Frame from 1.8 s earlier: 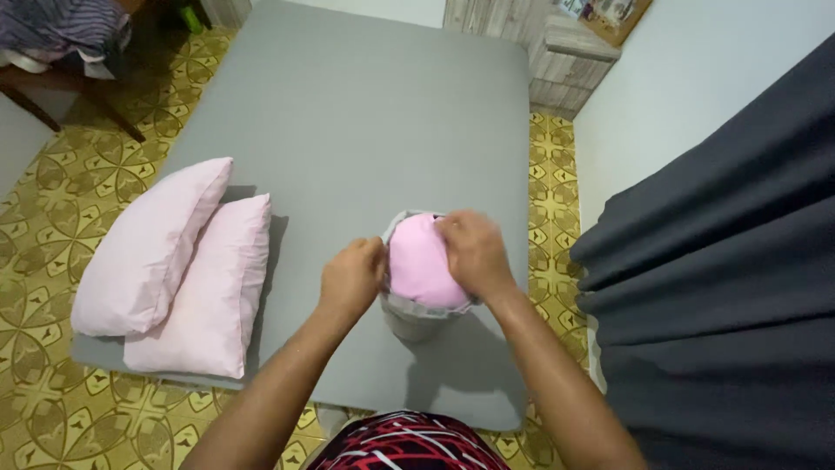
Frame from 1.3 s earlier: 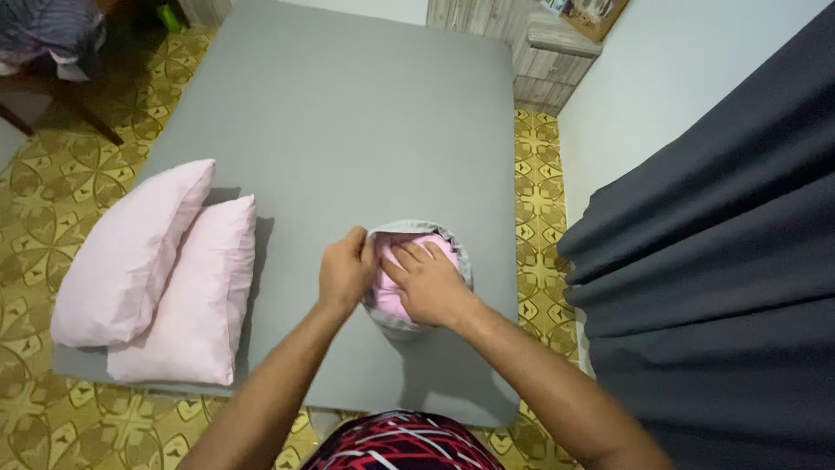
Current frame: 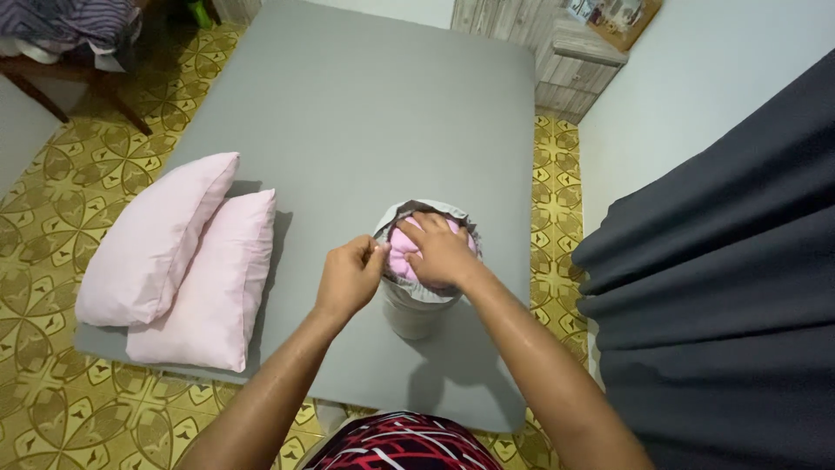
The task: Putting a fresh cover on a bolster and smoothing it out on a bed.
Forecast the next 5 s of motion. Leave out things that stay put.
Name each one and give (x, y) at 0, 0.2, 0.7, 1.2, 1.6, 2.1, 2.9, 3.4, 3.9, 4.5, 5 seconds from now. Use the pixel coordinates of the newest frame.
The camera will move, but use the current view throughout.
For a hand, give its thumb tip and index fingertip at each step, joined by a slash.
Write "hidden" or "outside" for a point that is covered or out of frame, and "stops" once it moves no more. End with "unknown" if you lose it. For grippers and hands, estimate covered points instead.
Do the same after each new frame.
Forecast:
pink bolster in grey drawstring cover: (421, 270) (412, 269) (435, 267) (429, 266) (416, 290) (397, 286) (406, 305) (401, 301) (402, 305) (415, 301) (413, 306)
left hand: (385, 244)/(375, 260) (385, 226)/(380, 244) (401, 260)/(398, 224) (414, 258)/(405, 239) (419, 253)/(415, 260) (431, 220)/(425, 252) (429, 219)/(429, 253) (418, 183)/(414, 223) (411, 276)/(402, 251) (423, 285)/(408, 254) (422, 276)/(410, 255)
right hand: (408, 259)/(402, 222) (394, 267)/(394, 235) (406, 238)/(412, 246) (378, 257)/(392, 263) (418, 223)/(416, 233) (409, 271)/(400, 261) (409, 272)/(419, 235) (412, 265)/(395, 229) (390, 242)/(398, 254) (424, 178)/(426, 202) (423, 199)/(434, 229)

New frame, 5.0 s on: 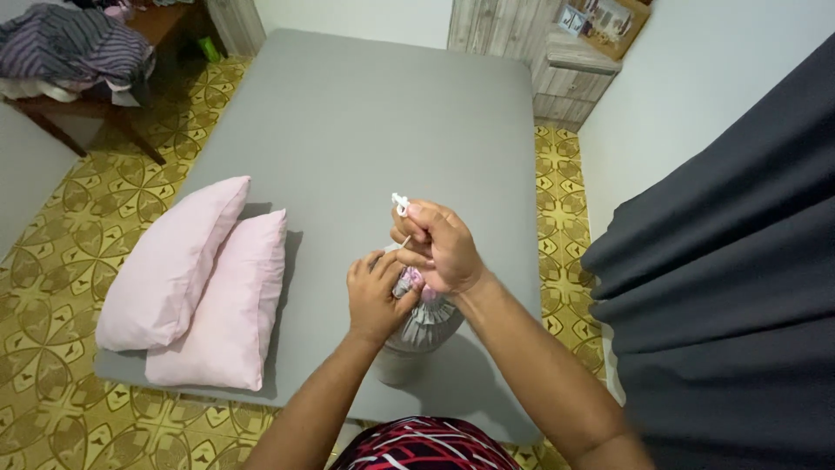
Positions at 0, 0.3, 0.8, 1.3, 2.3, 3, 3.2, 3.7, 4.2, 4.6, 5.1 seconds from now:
pink bolster in grey drawstring cover: (412, 311) (418, 310) (422, 317) (421, 316) (413, 301) (415, 295) (416, 309) (415, 327) (413, 330) (413, 332) (409, 326)
left hand: (421, 282)/(408, 262) (425, 294)/(418, 271) (434, 295)/(427, 284) (425, 292)/(421, 267) (404, 243)/(403, 227) (393, 226)/(405, 250) (385, 231)/(399, 255) (408, 225)/(420, 247) (371, 215)/(383, 242) (357, 220)/(363, 248) (341, 227)/(347, 250)
right hand: (415, 205)/(427, 234) (410, 198)/(421, 225) (385, 206)/(407, 219) (392, 192)/(411, 219) (470, 168)/(464, 208) (416, 166)/(418, 139) (417, 266)/(422, 218) (408, 267)/(416, 243) (382, 307)/(395, 268) (389, 289)/(395, 272) (393, 296)/(397, 273)

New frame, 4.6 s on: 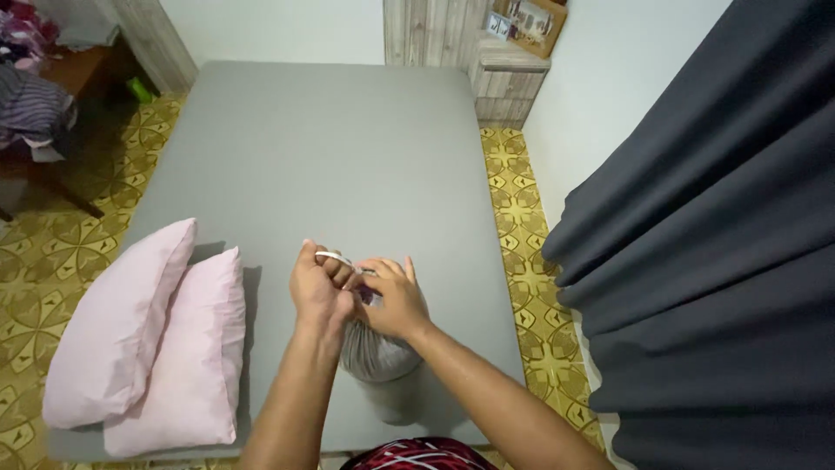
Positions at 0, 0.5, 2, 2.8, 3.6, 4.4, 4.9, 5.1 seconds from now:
pink bolster in grey drawstring cover: (382, 339) (378, 334) (372, 333) (381, 321) (385, 324) (379, 322) stops
left hand: (306, 239)/(316, 265) (294, 248)/(303, 270) (332, 178)/(344, 211) (377, 274)/(361, 265) (382, 279)/(381, 274) (374, 273)/(368, 271) stops
right hand: (352, 301)/(357, 284) (357, 307)/(358, 284) (358, 261)/(361, 264) (379, 263)/(383, 270) (389, 263)/(390, 272) (387, 269)/(387, 271) (382, 271)/(380, 266) (380, 279)/(380, 276)

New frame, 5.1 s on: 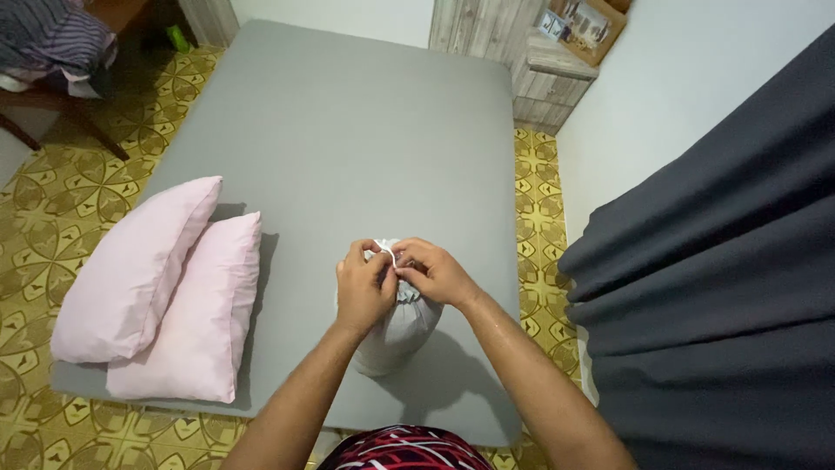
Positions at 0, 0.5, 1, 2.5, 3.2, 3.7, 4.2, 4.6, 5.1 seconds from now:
left hand: (393, 268)/(393, 261) (389, 271)/(388, 264) (402, 280)/(397, 271) (402, 274)/(398, 274) (362, 261)/(336, 280) (363, 247)/(352, 254) (311, 222)/(306, 257) (313, 247)/(295, 251) (410, 256)/(404, 253)
right hand: (401, 270)/(401, 267) (395, 265)/(395, 262) (403, 266)/(403, 270) (406, 260)/(416, 274) (410, 273)/(437, 285) (430, 253)/(454, 268) (431, 261)/(464, 272) (439, 251)/(463, 260) (428, 231)/(423, 234)

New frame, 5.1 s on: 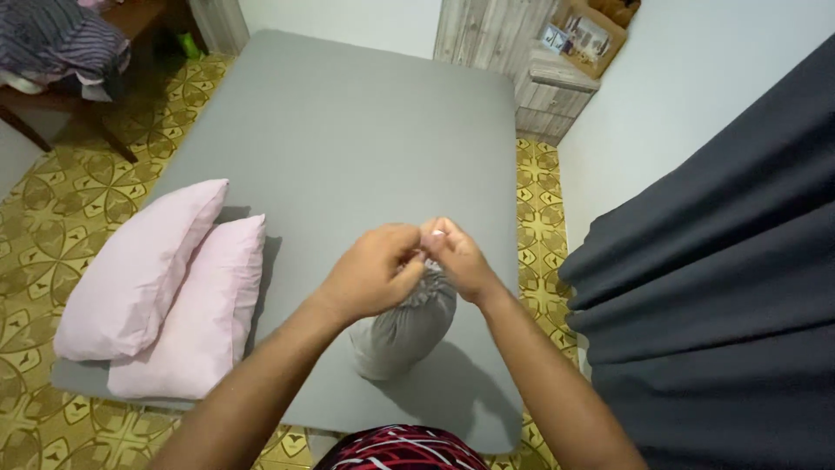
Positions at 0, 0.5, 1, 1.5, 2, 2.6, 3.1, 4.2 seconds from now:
left hand: (417, 254)/(411, 251) (424, 242)/(415, 241) (419, 296)/(411, 286) (416, 285)/(414, 286) (407, 278)/(406, 277) (402, 274)/(405, 268) (404, 281)/(405, 277) (403, 281)/(401, 273)
right hand: (434, 234)/(428, 237) (417, 243)/(412, 239) (415, 230)/(419, 231) (419, 215)/(425, 217) (409, 276)/(408, 274) (412, 274)/(408, 269) (409, 276)/(407, 274) (409, 272)/(408, 277)

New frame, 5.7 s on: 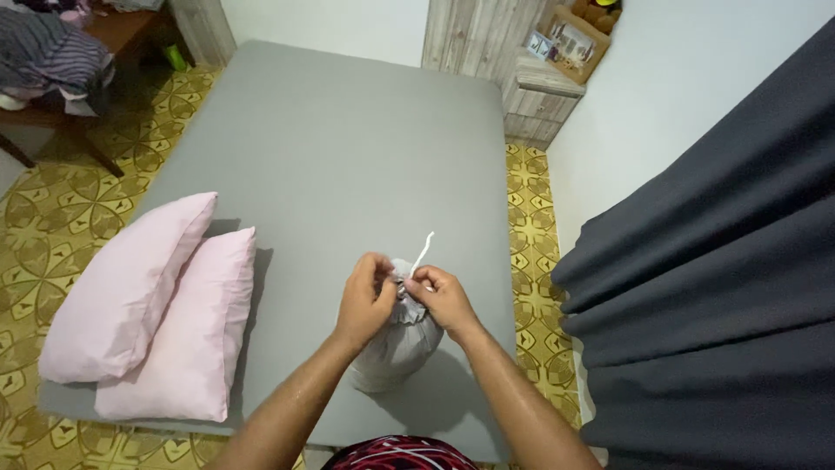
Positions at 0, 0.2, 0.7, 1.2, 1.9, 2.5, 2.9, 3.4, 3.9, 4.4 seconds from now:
left hand: (398, 279)/(394, 275) (398, 295)/(393, 289) (392, 286)/(394, 281) (392, 284)/(393, 278) (391, 284)/(394, 277) (394, 286)/(393, 280) (396, 288)/(394, 284) (392, 294)/(391, 288) (389, 298)/(390, 292) (381, 292)/(383, 288)
right hand: (408, 285)/(406, 283) (405, 284)/(406, 287) (410, 300)/(401, 294) (418, 293)/(418, 289) (399, 291)/(395, 283) (404, 285)/(401, 281) (402, 279)/(401, 275) (402, 286)/(399, 282) (400, 284)/(398, 281) (400, 300)/(398, 301)

